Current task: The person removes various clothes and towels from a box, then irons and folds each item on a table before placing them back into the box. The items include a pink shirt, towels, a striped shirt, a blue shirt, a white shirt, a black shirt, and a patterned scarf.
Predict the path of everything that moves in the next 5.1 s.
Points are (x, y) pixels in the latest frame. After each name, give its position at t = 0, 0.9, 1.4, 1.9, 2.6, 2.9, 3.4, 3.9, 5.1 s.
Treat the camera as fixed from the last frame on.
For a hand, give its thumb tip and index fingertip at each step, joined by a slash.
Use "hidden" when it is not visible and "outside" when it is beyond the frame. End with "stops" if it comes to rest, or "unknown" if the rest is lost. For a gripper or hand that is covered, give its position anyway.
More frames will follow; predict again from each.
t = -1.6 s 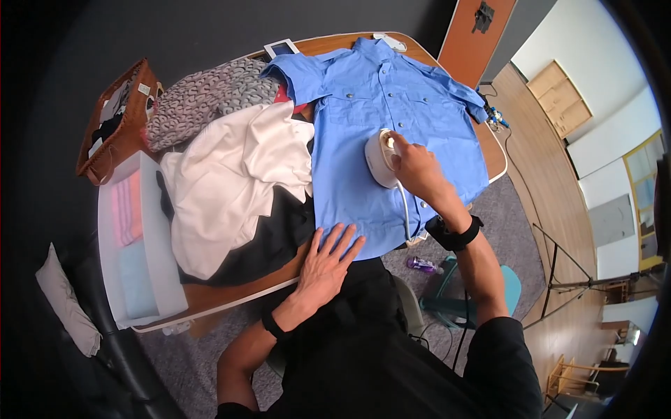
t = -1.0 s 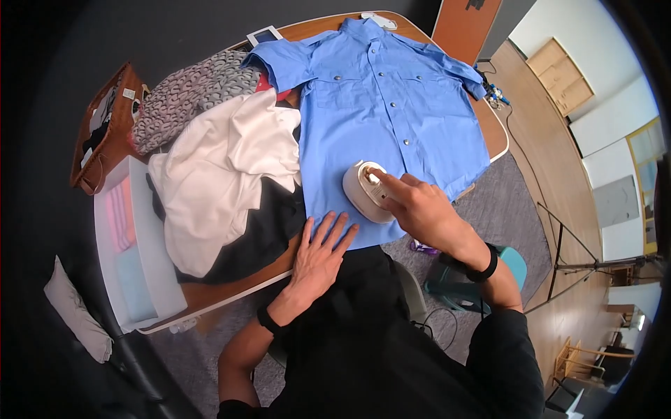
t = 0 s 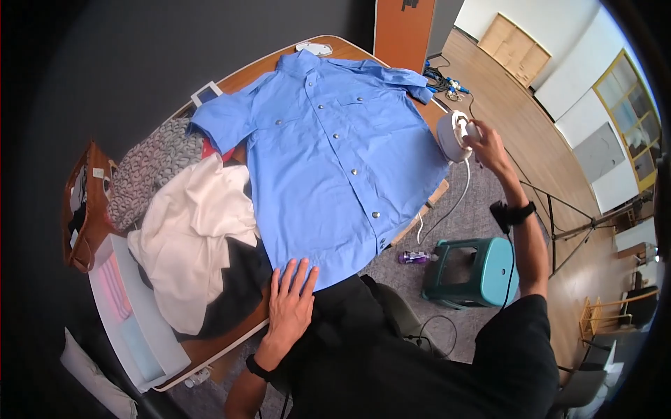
blue button-up shirt: (335, 162) (335, 162) (332, 160) (335, 159) (338, 155) (337, 154) (339, 153) (344, 159) (370, 190)
small white iron: (455, 136) (453, 119) (457, 115) stops
left hand: (311, 298)/(315, 270) (229, 166)/(222, 140) (208, 125)/(197, 103) (190, 95)/(184, 82) (289, 78)/(283, 58) (275, 132)/(283, 114) (278, 183)/(292, 160) (308, 296)/(311, 261) (313, 310)/(299, 300)
right hand: (465, 139)/(468, 123) (455, 114)/(464, 106) (426, 75)/(426, 74) (415, 75)/(418, 80) (342, 110)/(337, 101) (367, 115)/(360, 105) (390, 116)/(385, 108) (444, 182)/(443, 177) (508, 205)/(507, 195)

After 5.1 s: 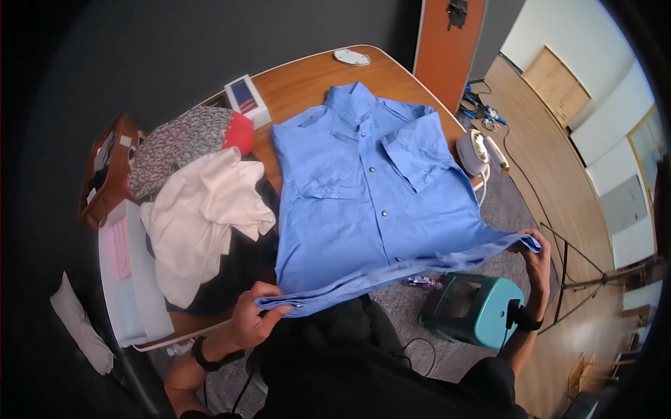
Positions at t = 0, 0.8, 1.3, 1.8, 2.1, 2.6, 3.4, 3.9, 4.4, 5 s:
blue button-up shirt: (372, 209) (360, 146) (353, 144) (353, 142) (354, 147) (357, 146) (361, 158) (363, 155) (362, 156) (369, 134)
left hand: (288, 313)/(278, 300) (271, 111)/(268, 109) (271, 110)/(265, 108) (265, 113)/(261, 107) (277, 121)/(270, 106) (290, 198)/(268, 165) (280, 213)/(277, 188) (340, 234)/(338, 199) (297, 213)/(326, 181) (300, 157)/(329, 139)
right hand: (514, 250)/(516, 239) (434, 88)/(437, 88) (428, 91)/(432, 92) (431, 93)/(433, 90) (422, 96)/(431, 92) (422, 164)/(428, 147) (422, 191)/(427, 175) (379, 177)/(388, 152) (415, 202)/(424, 170) (442, 191)/(433, 173)

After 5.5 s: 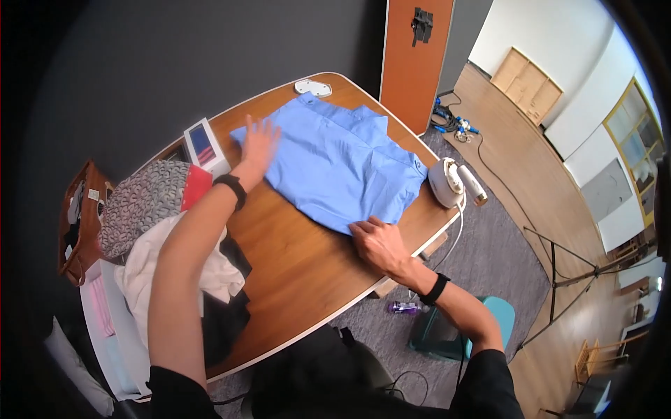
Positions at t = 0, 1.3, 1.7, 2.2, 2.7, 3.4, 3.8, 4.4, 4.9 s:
blue button-up shirt: (335, 162) (303, 199) (306, 209) (304, 202) (318, 213) (331, 208) (325, 214) (331, 215) (323, 224)
small white iron: (450, 182) (450, 182) (450, 182) (450, 182) (450, 182) (450, 182) (450, 182) (449, 184) (376, 233)
left hand: (267, 147)/(278, 129) (318, 240)/(312, 248) (333, 291)/(337, 261) (347, 274)/(347, 246) (353, 307)/(358, 264) (337, 310)/(346, 266) (352, 339)/(349, 301) (357, 304)/(381, 277) (351, 317)/(379, 291)
right hand: (359, 240)/(356, 233) (359, 274)/(369, 274) (350, 295)/(349, 284) (353, 272)/(354, 245) (369, 267)/(388, 262) (349, 203)/(355, 175) (357, 209)/(366, 178) (461, 181)/(463, 164) (400, 232)/(394, 200)

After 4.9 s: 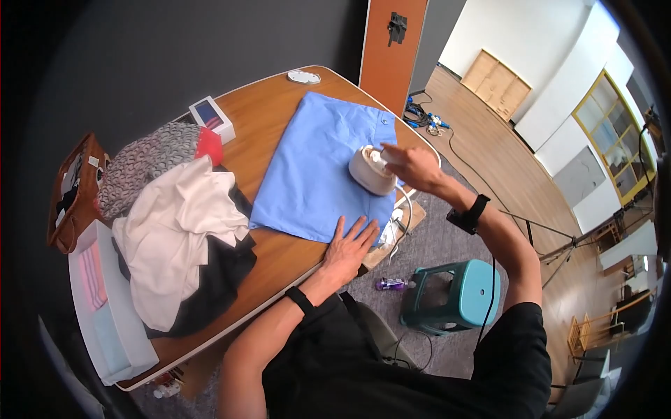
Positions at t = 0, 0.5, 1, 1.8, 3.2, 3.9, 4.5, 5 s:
blue button-up shirt: (325, 170) (328, 169) (329, 169) (320, 169) (324, 167) (320, 160) (318, 165) (313, 177)
small white iron: (372, 170) (384, 166) (406, 184) (350, 166) (321, 207) (313, 192) (322, 178) (327, 173)
left hand: (353, 259)/(377, 227) (346, 252)/(359, 220) (345, 253)/(360, 221) (346, 246)/(360, 228) (331, 261)/(341, 240) (328, 258)/(331, 232) (327, 261)/(334, 235) (333, 257)/(325, 227)
right hand: (392, 168)/(384, 143) (400, 162)/(395, 140) (419, 179)/(410, 158) (370, 164)/(361, 141) (348, 208)/(331, 182) (337, 191)/(319, 165) (343, 172)/(329, 150) (347, 172)/(332, 150)

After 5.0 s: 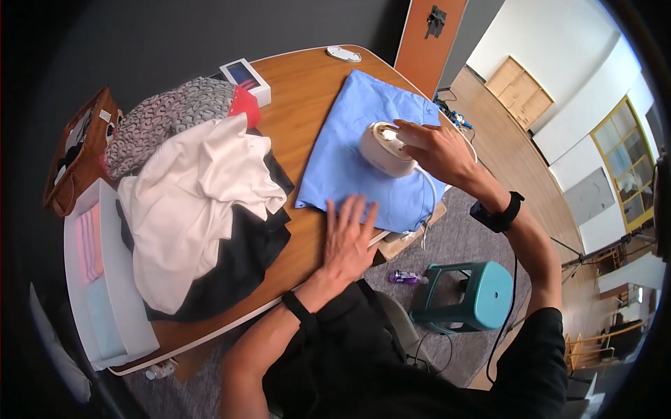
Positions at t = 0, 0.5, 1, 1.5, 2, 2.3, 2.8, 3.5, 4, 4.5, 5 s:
blue button-up shirt: (365, 152) (370, 150) (369, 151) (368, 150) (375, 152) (377, 156) (384, 163) (390, 168) stops
small white iron: (388, 149) (347, 162) (358, 168) (368, 149) (351, 153) (414, 145) (430, 167) (473, 158) (440, 147) (438, 147) (431, 133)
left hand: (376, 241)/(372, 208) (377, 243)/(361, 212) (377, 243)/(363, 214) (377, 243)/(363, 214) (377, 243)/(362, 215) (377, 242)/(361, 221) (405, 241)/(416, 208) (366, 245)/(394, 223) (373, 249)/(403, 224) (374, 247)/(400, 226) (378, 254)/(402, 230)
right hand: (407, 151)/(394, 125) (370, 157)/(354, 130) (384, 164)/(365, 137) (386, 153)/(371, 127) (376, 149)/(364, 124) (430, 145)/(423, 122) (445, 173)/(441, 148) (487, 150)/(482, 131) (456, 149)/(447, 128) (455, 142)/(448, 126) (448, 134)/(438, 114)

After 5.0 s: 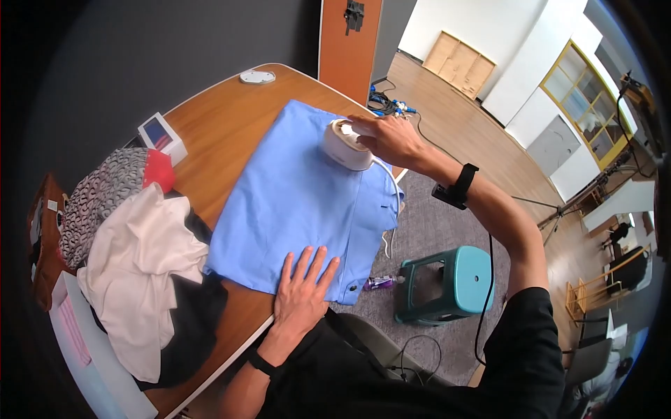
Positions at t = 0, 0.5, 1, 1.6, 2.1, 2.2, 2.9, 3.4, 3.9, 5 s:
small white iron: (347, 145) (359, 133) (364, 105) (364, 122) (370, 102) (363, 98) (356, 117) (318, 124) (338, 106) (316, 101)
right hand: (367, 140)/(351, 121) (373, 125)/(364, 111) (376, 99)/(374, 84) (377, 112)/(373, 103) (377, 99)/(374, 83) (372, 98)/(365, 79) (368, 111)/(360, 96) (333, 116)/(320, 100) (345, 99)/(337, 86) (325, 91)/(317, 80)

